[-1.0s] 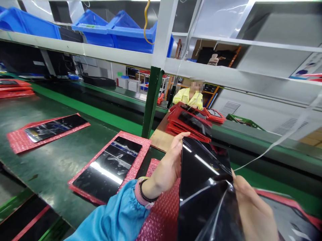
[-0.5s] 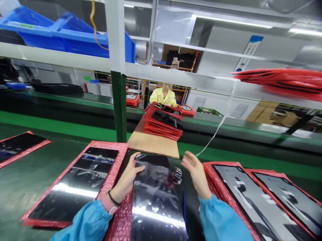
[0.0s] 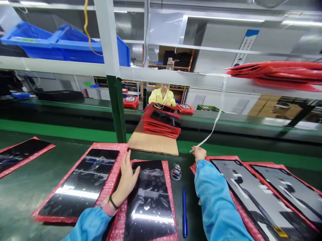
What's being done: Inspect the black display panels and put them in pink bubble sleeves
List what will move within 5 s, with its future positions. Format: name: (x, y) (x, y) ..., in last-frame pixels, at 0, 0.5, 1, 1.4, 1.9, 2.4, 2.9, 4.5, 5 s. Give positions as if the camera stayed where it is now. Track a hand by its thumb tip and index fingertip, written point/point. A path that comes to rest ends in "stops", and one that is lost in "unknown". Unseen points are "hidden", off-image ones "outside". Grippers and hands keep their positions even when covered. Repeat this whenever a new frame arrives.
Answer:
left hand: (140, 165)/(133, 152) (175, 162)/(176, 164) (174, 170)/(172, 173) (172, 170)/(171, 175) (172, 226)/(172, 232) (173, 228)/(171, 231) (173, 227)/(174, 226) unknown

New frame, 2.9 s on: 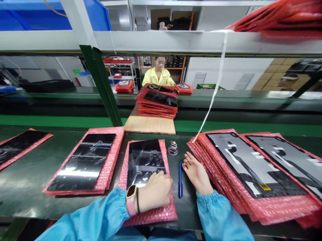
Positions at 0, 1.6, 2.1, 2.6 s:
pink bubble sleeve: (147, 178) hidden hidden outside
right hand: (188, 154)/(187, 153) (168, 158)/(166, 154) unknown

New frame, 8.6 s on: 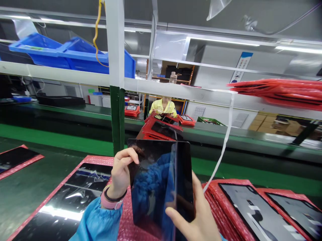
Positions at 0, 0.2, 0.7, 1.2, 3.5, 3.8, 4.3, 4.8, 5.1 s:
black display panel: (161, 187) (162, 184) (173, 191) (192, 195) (178, 203) (186, 207) (187, 206) (194, 185) (178, 176)
left hand: (132, 159)/(136, 165) (135, 162)/(139, 171) (147, 173)/(154, 173) (169, 201)/(150, 152) (157, 163)/(160, 150) (156, 162)/(160, 147) (156, 162)/(160, 146) (163, 180)/(172, 171) (153, 189)/(165, 190)
right hand: (171, 202)/(184, 172) (172, 201)/(186, 186) (193, 201)/(192, 205) (211, 187)/(215, 200) unknown

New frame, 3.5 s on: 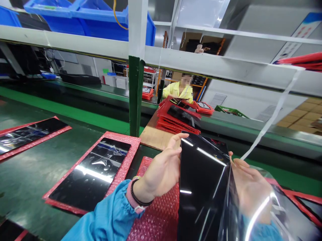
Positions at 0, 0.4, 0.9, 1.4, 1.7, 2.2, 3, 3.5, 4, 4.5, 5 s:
black display panel: (207, 194) (208, 196) (209, 195) (223, 177) (203, 165) (206, 169) (162, 211) (157, 214) (151, 213) (146, 208) (95, 168)
pink bubble sleeve: (158, 211) (158, 211) (158, 211) (158, 211) (158, 211) (158, 211) (158, 211) (158, 211) outside (151, 236) (99, 174)
left hand: (183, 148)/(188, 135) (181, 148)/(185, 132) (181, 147)/(186, 131) (188, 167)/(200, 160) (180, 175)/(197, 180) (191, 204)/(216, 212) (159, 163)/(154, 159) (148, 165)/(146, 166) (140, 203)/(133, 197) (142, 193)/(143, 174) (93, 158)/(95, 148)

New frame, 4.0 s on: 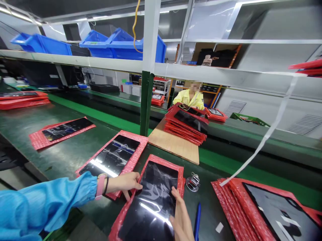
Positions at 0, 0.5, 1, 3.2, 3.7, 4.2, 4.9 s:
black display panel: (152, 201) (148, 192) (111, 156) (110, 153) stops
pink bubble sleeve: (151, 202) (148, 195) (114, 159) (111, 155) stops
black display panel: hidden hidden (152, 204) (204, 149) (214, 152) (200, 154) (176, 131)
left hand: (144, 189)/(138, 184) (145, 179)/(147, 166) (110, 147)/(112, 141) (194, 180)/(202, 185) (187, 147)/(189, 151) (162, 126)/(162, 126) (140, 126)/(143, 127)
right hand: (172, 213)/(172, 194) (178, 212)/(172, 201) (184, 198)/(181, 189) (249, 178)/(207, 152) (254, 191)/(219, 165) (246, 182)/(214, 152) (192, 167)/(218, 147)

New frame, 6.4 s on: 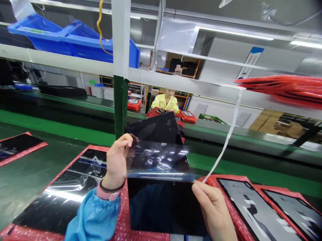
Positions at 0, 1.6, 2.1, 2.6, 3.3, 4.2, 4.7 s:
black display panel: (162, 175) (171, 176) (185, 183) (198, 176) (181, 190) (179, 194) (179, 194)
left hand: (128, 140)/(127, 149) (136, 169)/(147, 175) (157, 178)/(151, 162) (174, 204)/(165, 175) (166, 183)/(169, 151) (159, 150)/(158, 137) (157, 148)/(157, 137)
right hand: (190, 183)/(186, 204) (180, 190)/(175, 193) (208, 184)/(210, 191) (212, 172)/(215, 181) (204, 169)/(204, 169) (205, 169)/(211, 169) (205, 169)/(210, 166)

